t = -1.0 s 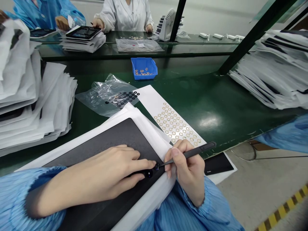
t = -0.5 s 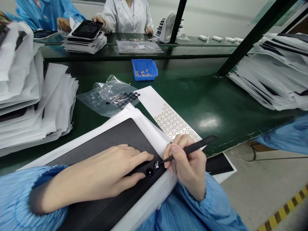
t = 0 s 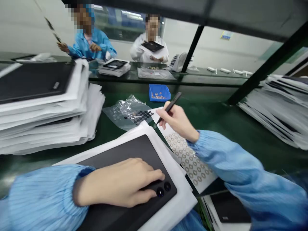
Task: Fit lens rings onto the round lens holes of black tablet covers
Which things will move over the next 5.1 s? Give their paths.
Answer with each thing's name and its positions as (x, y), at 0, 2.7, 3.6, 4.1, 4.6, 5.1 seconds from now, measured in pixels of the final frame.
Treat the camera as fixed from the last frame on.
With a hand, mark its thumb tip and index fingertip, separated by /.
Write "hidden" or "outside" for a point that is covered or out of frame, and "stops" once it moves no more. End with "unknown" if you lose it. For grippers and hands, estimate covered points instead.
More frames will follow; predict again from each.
black tweezers: (168, 108) (185, 106) (189, 121) (197, 166) (199, 175) (200, 174)
black tablet cover: (33, 80) (33, 80) (33, 80) (33, 80) (121, 174) (124, 172)
gold adhesive ring: hidden hidden (175, 128) (172, 184) stops
right hand: (153, 111)/(162, 116) (175, 97)/(180, 116) (178, 118)/(183, 123) (189, 160)/(186, 168) (190, 169)/(188, 179) (189, 169)/(188, 178)

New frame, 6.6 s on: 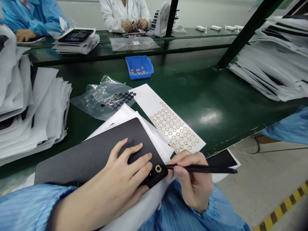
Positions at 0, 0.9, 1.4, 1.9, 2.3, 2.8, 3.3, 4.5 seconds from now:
black tweezers: (200, 169) (140, 42) (105, 83) (105, 94) (105, 91) (107, 90) (106, 94) (167, 153)
black tablet cover: (101, 171) (106, 170) (96, 178) stops
gold adhesive ring: (158, 169) (134, 57) hidden hidden hidden hidden hidden hidden
black lens ring: hidden hidden hidden hidden hidden hidden (108, 102) (158, 169)
left hand: (151, 181)/(152, 168) (147, 185)/(149, 168) (122, 137)/(119, 141) (102, 110)/(104, 114) (100, 96)/(105, 97) (102, 94)/(106, 94) (104, 95)/(108, 95) (138, 172)/(124, 179)
right hand: (179, 165)/(179, 169) (131, 43)/(133, 46) (103, 88)/(107, 88) (106, 100)/(105, 103) (104, 96)/(107, 100) (104, 95)/(106, 97) (104, 98)/(109, 101) (159, 166)/(163, 171)

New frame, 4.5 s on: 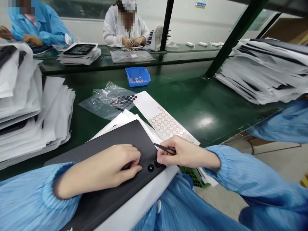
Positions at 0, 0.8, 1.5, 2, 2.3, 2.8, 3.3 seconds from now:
black tweezers: (165, 149) (169, 137) (181, 146) (181, 145) (181, 146) (181, 142) (128, 90)
black tablet cover: (103, 175) (107, 167) (107, 165) (107, 165) (107, 165) (107, 166) (107, 170)
left hand: (140, 166)/(128, 173) (146, 162)/(145, 166) (141, 170)/(155, 168) (141, 172)/(156, 170) (141, 172)/(156, 169) (142, 170)/(151, 170) (143, 173)/(154, 168)
right hand: (158, 161)/(162, 165) (157, 145)/(165, 155) (170, 142)/(173, 151) (169, 142)/(172, 151) (169, 143)/(172, 152) (166, 142)/(171, 151) (118, 96)/(125, 97)

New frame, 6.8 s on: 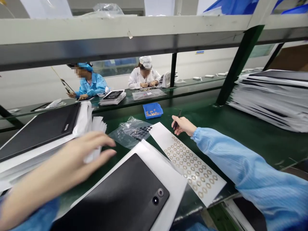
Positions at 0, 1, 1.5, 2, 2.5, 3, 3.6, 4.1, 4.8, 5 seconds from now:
black tweezers: (177, 121) (186, 127) (178, 171) (177, 172) (178, 171) (178, 172) (178, 172) (184, 178) (185, 181) (186, 183)
black tablet cover: (116, 202) (116, 202) (116, 202) (119, 202) (119, 202) (118, 205) (118, 206) (117, 206) (117, 209) (117, 209)
gold adhesive ring: hidden (175, 135) (160, 191) stops
left hand: (119, 152)/(122, 152) (169, 145)/(173, 144) (157, 166)/(160, 170) (147, 208)/(163, 202) (148, 205)/(163, 200) (147, 207)/(163, 201) (147, 206)/(163, 200) (148, 203)/(162, 194) (152, 204)/(161, 193) (152, 205)/(161, 194)
right hand: (169, 116)/(172, 124) (174, 126)/(181, 130) (171, 169)/(173, 178) (170, 169)/(173, 179) (170, 170)/(172, 180) (171, 170)/(172, 180) (170, 170)/(172, 180) (174, 178)/(174, 181) (174, 181)/(175, 181) (174, 183)/(175, 183)

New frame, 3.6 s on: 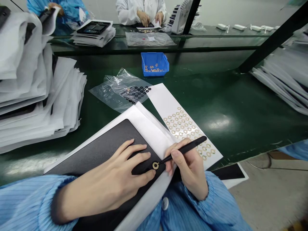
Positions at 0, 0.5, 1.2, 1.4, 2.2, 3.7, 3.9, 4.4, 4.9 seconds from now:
black tweezers: (184, 150) (191, 158) (192, 161) (193, 164) (209, 174) (136, 95) (129, 86) (136, 83) (123, 92)
black tablet cover: (103, 175) (103, 175) (104, 175) (104, 175) (104, 177) (106, 163) stops
gold adhesive ring: (155, 166) (156, 164) (156, 164) (156, 165) (162, 179) hidden hidden hidden hidden
clear plastic bag with black lens rings: (120, 90) (120, 90) (120, 90) (120, 90) (120, 90) (118, 91) (112, 82) (115, 82) (114, 87)
left hand: (139, 178)/(158, 173) (140, 176)/(158, 167) (145, 177)/(156, 166) (145, 179)/(156, 166) (143, 174)/(151, 172) (115, 105)/(107, 124) (115, 92)/(122, 110) (119, 97)/(122, 99) (120, 98)/(123, 99)
right hand: (174, 147)/(172, 156) (177, 155)/(177, 158) (177, 159)/(178, 160) (176, 160)/(178, 162) (193, 168)/(194, 168) (137, 99)/(137, 102) (127, 95)/(128, 98) (129, 88)/(133, 90) (121, 98)/(122, 101)

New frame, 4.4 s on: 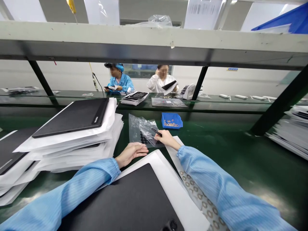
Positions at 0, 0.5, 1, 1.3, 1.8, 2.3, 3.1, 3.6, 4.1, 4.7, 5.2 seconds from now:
black tweezers: (158, 133) (148, 139) (147, 141) (154, 133) (177, 194) (184, 204) (210, 200) outside outside outside outside
black tablet cover: (125, 205) (125, 205) (125, 205) (125, 205) (125, 205) (125, 205) (115, 229) (116, 228) outside stops
black lens ring: hidden hidden hidden (149, 140) (171, 218) (173, 223) stops
clear plastic bag with black lens rings: (144, 131) (144, 135) (144, 136) (143, 137) stops
left hand: (145, 142)/(146, 144) (145, 143)/(146, 144) (145, 144)/(146, 145) (147, 145)/(147, 147) (150, 174)/(135, 177) (160, 214)/(150, 214) (160, 214)/(173, 219) (160, 215)/(175, 227) stops
right hand: (152, 136)/(154, 138) (146, 143)/(146, 146) (146, 145)/(147, 149) (148, 139)/(151, 142) (171, 211)/(174, 219) (173, 220)/(176, 226) (192, 193)/(189, 216) (183, 225)/outside (181, 223)/outside stops

